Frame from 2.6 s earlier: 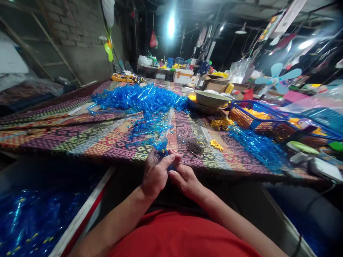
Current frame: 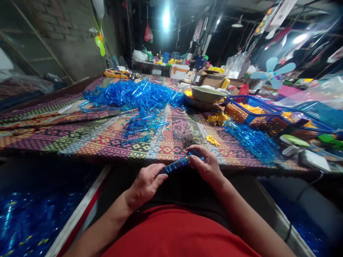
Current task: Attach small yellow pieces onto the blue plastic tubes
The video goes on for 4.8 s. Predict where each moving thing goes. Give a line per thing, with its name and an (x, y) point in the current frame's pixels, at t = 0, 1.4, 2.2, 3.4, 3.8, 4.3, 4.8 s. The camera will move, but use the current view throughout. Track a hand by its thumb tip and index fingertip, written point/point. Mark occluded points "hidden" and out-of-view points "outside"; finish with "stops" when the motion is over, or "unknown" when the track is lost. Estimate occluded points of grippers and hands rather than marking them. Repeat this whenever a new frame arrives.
blue plastic tube with flared end: (176, 165) (166, 163) (172, 171) hidden hidden hidden hidden
blue plastic tube half with flared end: hidden hidden hidden hidden hidden (143, 142) (157, 158)
left hand: (165, 176)/(170, 170) (171, 170)/(171, 165) (170, 179)/(174, 174) (125, 146)/(130, 147) (142, 141)/(144, 143) (146, 133)/(147, 134) (162, 149)/(161, 151)
right hand: (188, 156)/(187, 151) (172, 174)/(169, 165) (171, 174)/(168, 168) (186, 153)/(184, 151) (208, 152)/(207, 151) (202, 151)/(201, 155) (188, 155)/(188, 157)

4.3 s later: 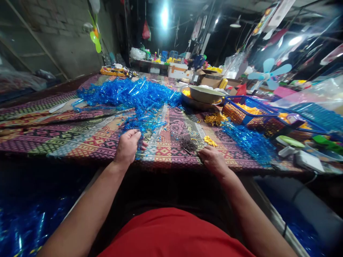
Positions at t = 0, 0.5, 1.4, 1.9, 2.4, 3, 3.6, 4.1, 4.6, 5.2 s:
blue plastic tube half with flared end: (139, 143) (153, 161) (143, 180) (134, 184) (132, 187) (133, 188) (129, 190) (129, 192) (127, 193) (136, 189)
left hand: (142, 134)/(144, 135) (159, 151)/(158, 154) (150, 168)/(150, 170) (141, 171)/(142, 172) (140, 174)/(140, 175) (139, 175)/(140, 176) (135, 177)/(136, 179) (135, 179)/(136, 182) (134, 180)/(134, 181) (143, 179)/(144, 181)
right hand: (200, 153)/(199, 157) (186, 157)/(186, 159) (189, 151)/(191, 154) (199, 154)/(197, 156) (186, 160)/(184, 161) (181, 161)/(178, 163) (181, 160)/(177, 162) (183, 159)/(178, 160) (183, 163)/(179, 163) (214, 154)/(211, 155)

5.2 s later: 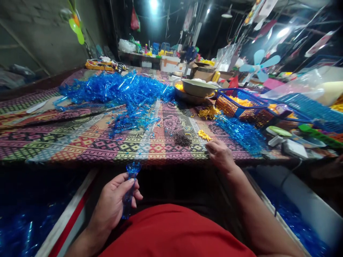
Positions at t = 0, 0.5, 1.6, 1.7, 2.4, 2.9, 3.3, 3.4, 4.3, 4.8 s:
blue plastic tube half with flared end: (130, 190) (150, 183) (156, 147) stops
blue plastic tube half: hidden hidden hidden hidden hidden hidden (156, 123) (157, 127) (164, 179) (169, 178)
left hand: (136, 179)/(137, 181) (155, 178)/(157, 177) (155, 136)/(155, 138) (140, 130)/(140, 133) (122, 136)/(123, 138) (113, 138)/(117, 141) (121, 136)/(124, 134) (132, 137)/(135, 133) (172, 164)/(171, 163) (174, 167)/(173, 165)
right hand: (207, 148)/(205, 149) (193, 148)/(193, 152) (205, 137)/(205, 139) (204, 138)/(203, 139) (200, 141)/(196, 138) (160, 123)/(154, 121) (163, 128)/(161, 126) (161, 133)/(158, 129) (202, 148)/(202, 152) (197, 149)/(197, 154)

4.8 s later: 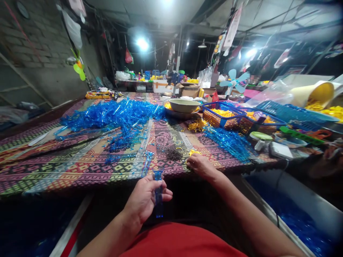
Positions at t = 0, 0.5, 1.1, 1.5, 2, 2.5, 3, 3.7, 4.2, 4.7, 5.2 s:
blue plastic tube half: (159, 194) (161, 194) (155, 197) (148, 197) (148, 201) (147, 198) (150, 196) (152, 195) (154, 192) (154, 194) (155, 195)
small yellow plastic piece: hidden (165, 175) (156, 179) (150, 180) (151, 182) (149, 180) (151, 179) (153, 181) (155, 181) (156, 184) (157, 184)
left hand: (164, 182)/(163, 181) (168, 184)/(168, 177) (161, 182)/(162, 184) (153, 180)/(153, 187) (155, 183)/(154, 191) (152, 181)/(152, 187) (153, 180)/(155, 186) (154, 182)/(157, 188) (156, 183)/(158, 188) (158, 185)/(159, 192) (158, 186)/(159, 195)
right hand: (188, 162)/(189, 167) (167, 174)/(166, 175) (163, 181)/(157, 181) (165, 169)/(161, 169) (171, 162)/(174, 165) (168, 161)/(167, 163) (161, 175)/(161, 174) (156, 178)/(159, 182) (157, 176)/(162, 182) (160, 174)/(162, 178) (161, 180)/(159, 182)

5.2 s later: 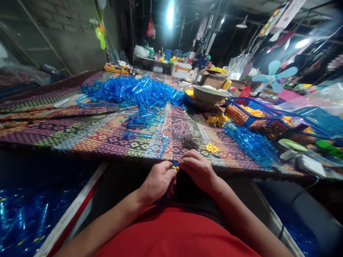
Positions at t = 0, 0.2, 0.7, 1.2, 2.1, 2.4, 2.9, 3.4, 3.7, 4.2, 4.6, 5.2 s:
blue plastic tube half with flared end: (163, 148) (163, 148) (163, 148) (163, 148) (157, 144) (165, 145) (165, 158) (161, 156) (158, 155) (163, 155) (147, 150) (150, 151)
blue plastic tube half: (173, 177) (170, 176) (162, 174) (146, 170) (141, 165) (143, 162) (159, 160) (162, 161) (161, 160) (164, 159) (152, 152) (154, 153)
small yellow plastic piece: (175, 168) (172, 165) hidden hidden (138, 150) (140, 149) (161, 148) (164, 150) (163, 149) hidden hidden (150, 140)
left hand: (177, 170)/(176, 178) (174, 168)/(175, 172) (168, 161)/(173, 169) (145, 155)/(150, 163) (141, 155)/(141, 154) (145, 152)/(144, 150) (164, 153)/(165, 143) (165, 154)/(169, 149) (166, 155)/(168, 148) (161, 157)/(163, 145) (154, 141)/(156, 140) (160, 146)/(158, 145)
right hand: (180, 165)/(177, 166) (179, 164)/(175, 163) (174, 163)/(166, 161) (151, 154)/(149, 154) (163, 146)/(160, 139) (163, 144)/(161, 138) (168, 152)/(164, 144) (168, 154)/(163, 147) (166, 152)/(166, 152) unknown

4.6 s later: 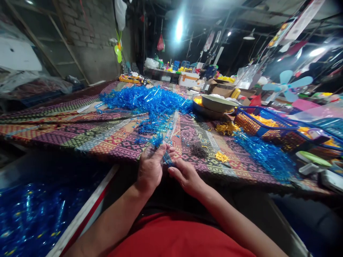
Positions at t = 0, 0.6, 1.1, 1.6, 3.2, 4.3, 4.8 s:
blue plastic tube half with flared end: (164, 154) (169, 157) (169, 160) (191, 164) (203, 178) hidden hidden
blue plastic tube half: (166, 157) (168, 158) (169, 162) (182, 164) (188, 173) hidden hidden
left hand: (168, 146)/(169, 146) (174, 152)/(171, 150) (174, 152)/(174, 152) (182, 174)/(182, 167) (188, 181)/(191, 174) unknown
right hand: (170, 167)/(172, 173) (170, 172)/(168, 181) (171, 172)/(173, 187) (182, 179)/(183, 148) (189, 177)/(186, 169) (166, 144)/(165, 147) (161, 145)/(157, 143)

